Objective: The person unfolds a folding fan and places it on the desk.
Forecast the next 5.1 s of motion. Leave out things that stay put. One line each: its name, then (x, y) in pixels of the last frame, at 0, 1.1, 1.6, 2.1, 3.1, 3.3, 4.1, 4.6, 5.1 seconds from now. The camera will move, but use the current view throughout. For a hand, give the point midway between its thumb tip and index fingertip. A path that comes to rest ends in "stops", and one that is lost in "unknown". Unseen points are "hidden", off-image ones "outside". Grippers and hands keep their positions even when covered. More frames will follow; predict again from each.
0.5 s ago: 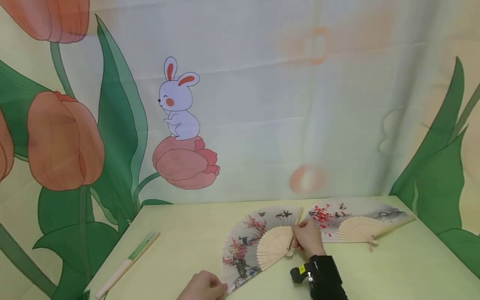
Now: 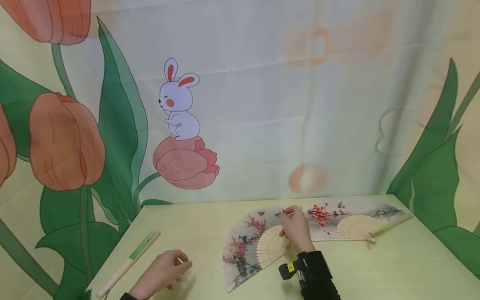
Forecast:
green folding fan with tassel: (132, 260) hidden (133, 258) (141, 244) (212, 220) (227, 217) (274, 206) stops
right hand: (280, 212) (153, 268) unknown

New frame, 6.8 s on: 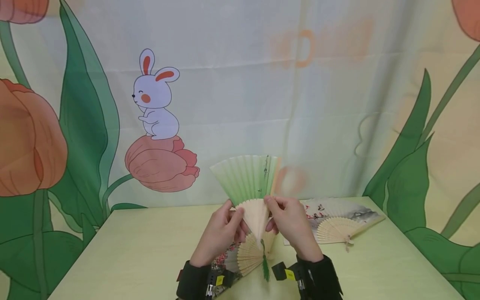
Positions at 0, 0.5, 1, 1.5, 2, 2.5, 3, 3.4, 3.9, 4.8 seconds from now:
green folding fan with tassel: (251, 197) (251, 189) (249, 184) (249, 183) (249, 179) (249, 174) (249, 171) (248, 167) (249, 164) (250, 159)
left hand: (246, 205) (240, 200) (235, 196) (235, 202) (233, 198) (230, 193) (227, 196) stops
right hand: (262, 202) (267, 194) (273, 192) (276, 192) (279, 190) (280, 190) (281, 190) (282, 189) (283, 187) (287, 186)

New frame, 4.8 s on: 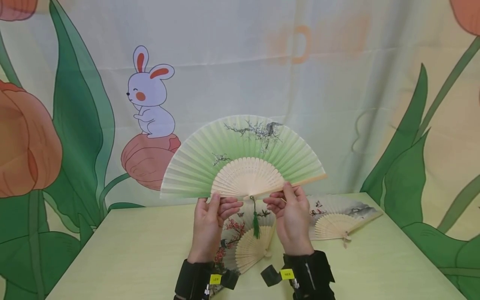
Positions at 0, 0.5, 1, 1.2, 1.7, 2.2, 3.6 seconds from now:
green folding fan with tassel: (245, 156) (242, 160) (195, 173) (169, 183) (139, 210) (142, 220) (150, 237)
left hand: (220, 191) (217, 193) (174, 203) (149, 210) (120, 231) (124, 240) (121, 255)
right hand: (283, 183) (280, 186) (235, 195) (211, 201) (179, 216) (179, 225) (196, 233)

